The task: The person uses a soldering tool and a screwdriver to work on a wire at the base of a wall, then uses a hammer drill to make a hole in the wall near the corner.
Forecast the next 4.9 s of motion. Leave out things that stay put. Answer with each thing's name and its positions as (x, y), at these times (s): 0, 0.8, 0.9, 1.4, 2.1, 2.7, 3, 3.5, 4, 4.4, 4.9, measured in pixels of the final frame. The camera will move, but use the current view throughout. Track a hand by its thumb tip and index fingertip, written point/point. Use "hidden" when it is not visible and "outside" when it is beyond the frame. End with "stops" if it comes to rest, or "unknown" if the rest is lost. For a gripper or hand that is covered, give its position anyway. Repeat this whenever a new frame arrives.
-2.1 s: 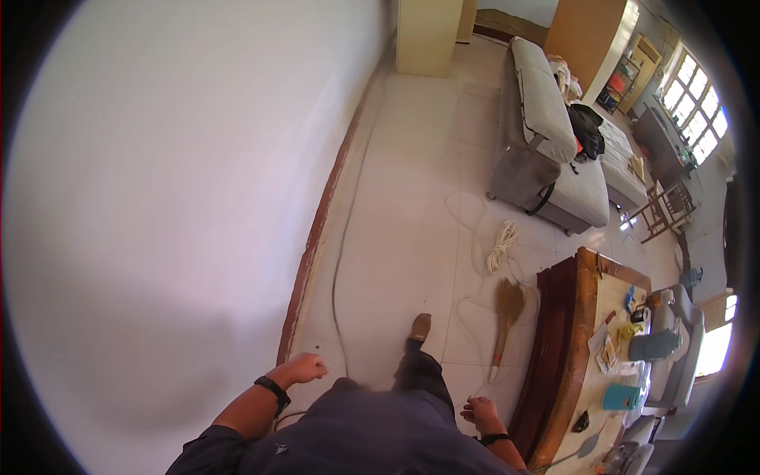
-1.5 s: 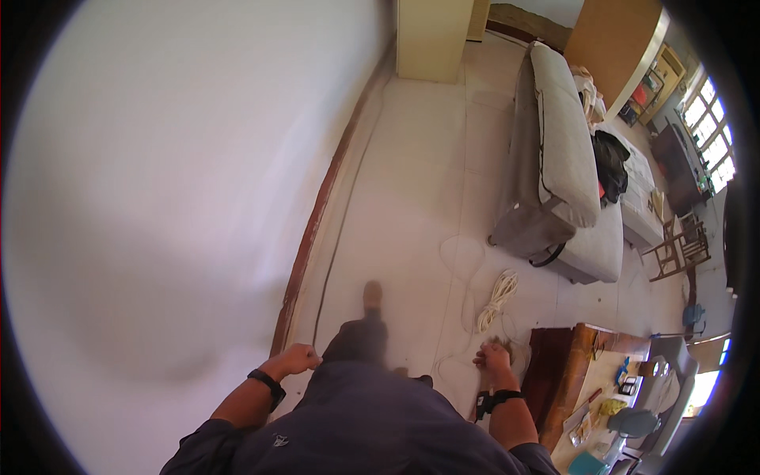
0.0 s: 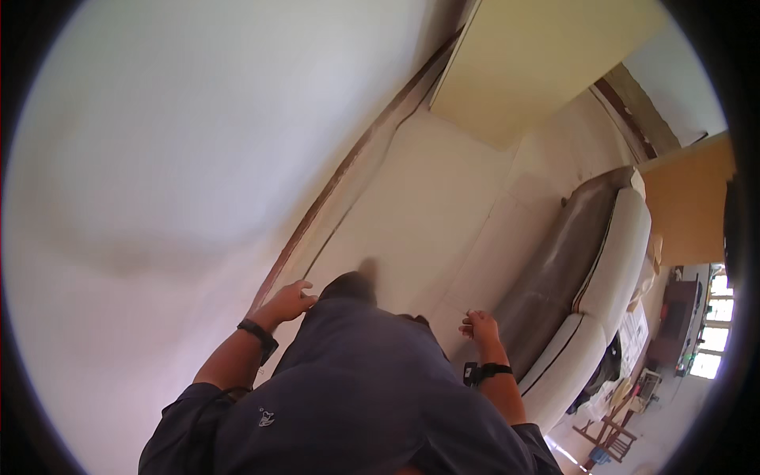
left hand: (315, 296)/(308, 284) (384, 194)/(373, 203) (389, 190)/(380, 202) (420, 155)/(413, 174) (449, 152)/(444, 169) (450, 150)/(445, 168) (443, 145)/(439, 163) (451, 153)/(450, 170) (450, 155)/(449, 172) (446, 152)/(441, 167) (447, 155)/(442, 172)
right hand: (471, 308)/(468, 313) (479, 95)/(481, 103) (457, 77)/(459, 84) (427, 73)/(431, 77) (412, 69)/(415, 71) (408, 74)/(411, 76) (406, 71)/(408, 72) (419, 72)/(422, 75) (412, 72)/(415, 74) stops

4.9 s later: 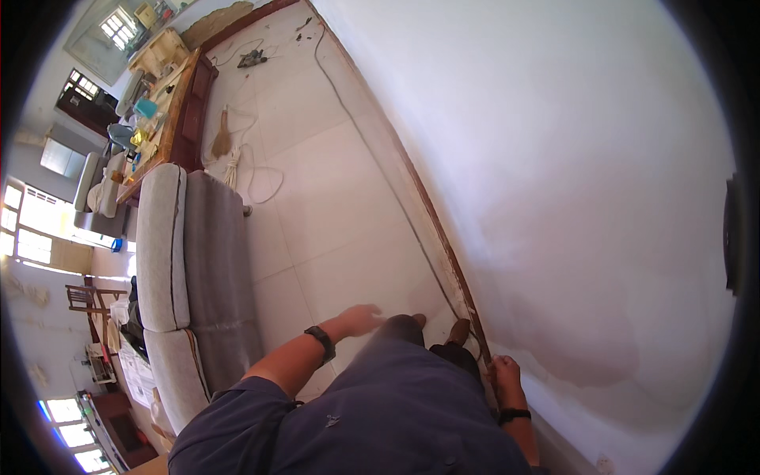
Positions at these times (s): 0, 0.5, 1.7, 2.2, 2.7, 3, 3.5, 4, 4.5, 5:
long gray electrical cable: (388, 176) (388, 176) (388, 176) (388, 176) (388, 176) (388, 176) (388, 176) (408, 216) (427, 221) (434, 238)
left hand: (386, 319)/(378, 310) (385, 321)/(377, 314) (365, 350)/(359, 346) (324, 350)/(322, 352) (361, 329)/(362, 319) (371, 316)/(375, 306) (364, 302)/(366, 292) (357, 308)/(360, 299) (365, 308)/(368, 299) (364, 309)/(369, 300)
right hand: (496, 354)/(493, 357) (498, 352)/(495, 355) (437, 417)/(438, 422) (384, 415)/(383, 417) (438, 339)/(439, 341) (451, 327)/(455, 327) (451, 326)/(460, 319) (457, 320)/(460, 320) (473, 324)/(477, 325) (475, 329)/(479, 329)

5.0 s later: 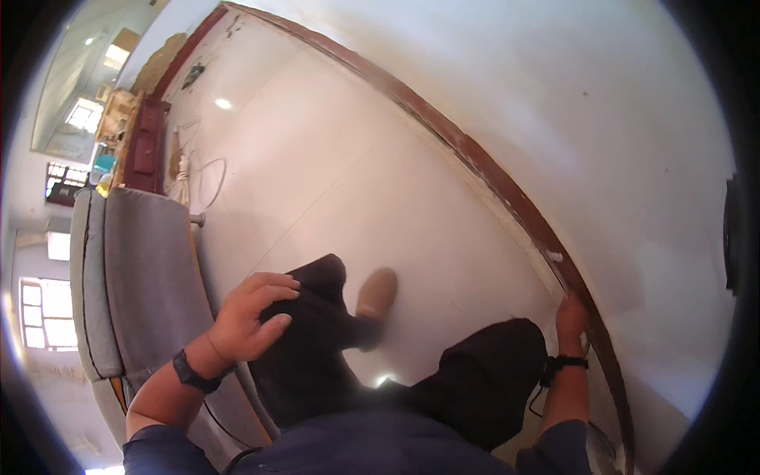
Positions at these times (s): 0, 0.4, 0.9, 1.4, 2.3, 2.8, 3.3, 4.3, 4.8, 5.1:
long gray electrical cable: (425, 128) (444, 145) (452, 158) (461, 173) (463, 174) (463, 173) (463, 174) (460, 174) (466, 173) (458, 170)
left hand: (287, 319)/(295, 296) (287, 319)/(295, 297) (296, 312)/(303, 292) (301, 305)/(308, 286) (314, 304)/(318, 284) stops
right hand: (565, 293)/(570, 290) (566, 304)/(571, 304) (565, 312)/(571, 311) (564, 319)/(567, 316) (561, 323)/(576, 311) (554, 327)/(577, 313) (558, 323)/(581, 308) (555, 315)/(561, 311) (543, 292)/(549, 285) (530, 279)/(535, 270)

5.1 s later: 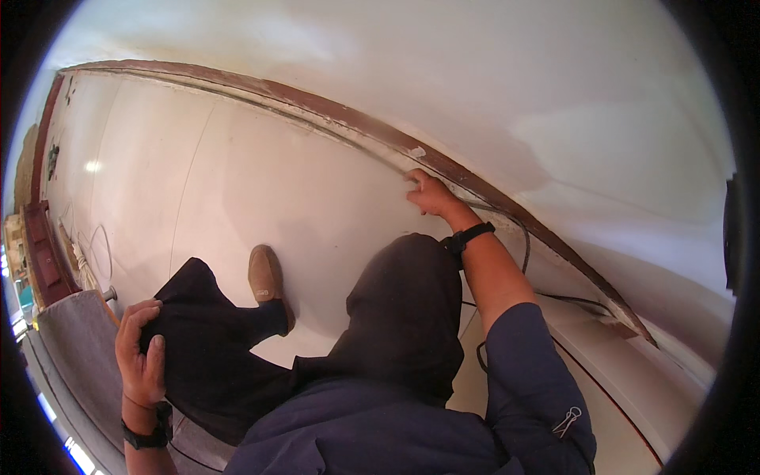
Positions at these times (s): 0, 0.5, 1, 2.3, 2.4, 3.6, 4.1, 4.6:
long gray electrical cable: (285, 114) (286, 112) (284, 112) (304, 124) stops
left hand: (158, 337)/(155, 312) (161, 335)/(157, 308) (158, 338)/(154, 310) (154, 320)/(155, 297) stops
right hand: (411, 184)/(413, 173) (389, 165)/(391, 152) (372, 167)/(372, 155) (562, 254)/(554, 241) (562, 253)/(556, 239) (562, 238)/(553, 226) stops

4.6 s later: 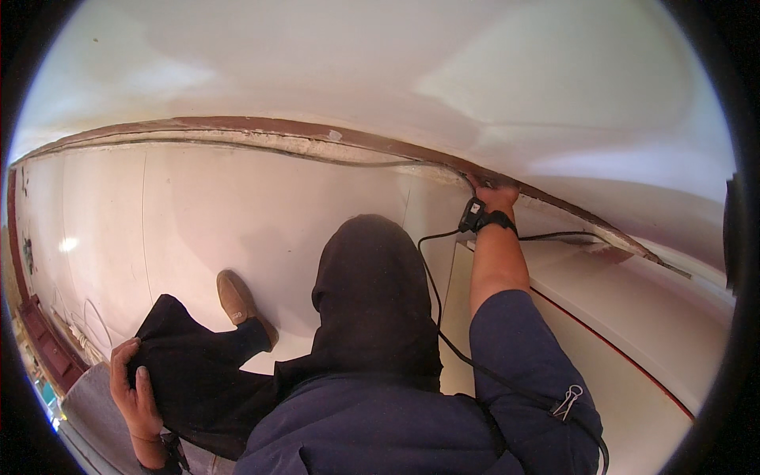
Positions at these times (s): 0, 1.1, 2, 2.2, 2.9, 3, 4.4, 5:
right hand: (513, 171)/(500, 161) (471, 169)/(464, 168) (438, 166)/(432, 169) (449, 167)/(441, 168) (445, 176)/(441, 177) (441, 169)/(435, 175) (157, 427)/(179, 409) (39, 288)/(52, 281)

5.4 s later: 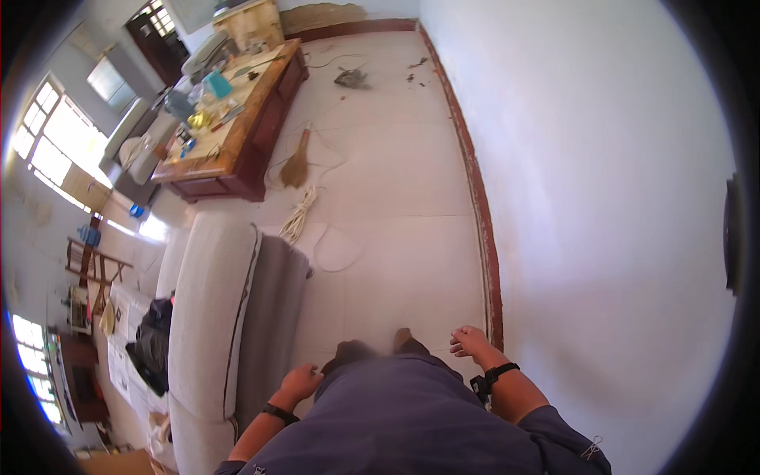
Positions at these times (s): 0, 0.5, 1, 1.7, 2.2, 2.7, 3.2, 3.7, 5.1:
left hand: (322, 373)/(315, 367) (342, 272)/(342, 266) (458, 247)/(459, 242) (520, 301)/(519, 298) (533, 369)/(537, 364) (520, 443)/(525, 435) outside outside outside
right hand: (453, 330)/(452, 333) (450, 383)/(450, 385) (419, 388)/(416, 388) (408, 426)/(402, 419) (389, 445)/(387, 437) (366, 471)/(365, 463) outside outside outside

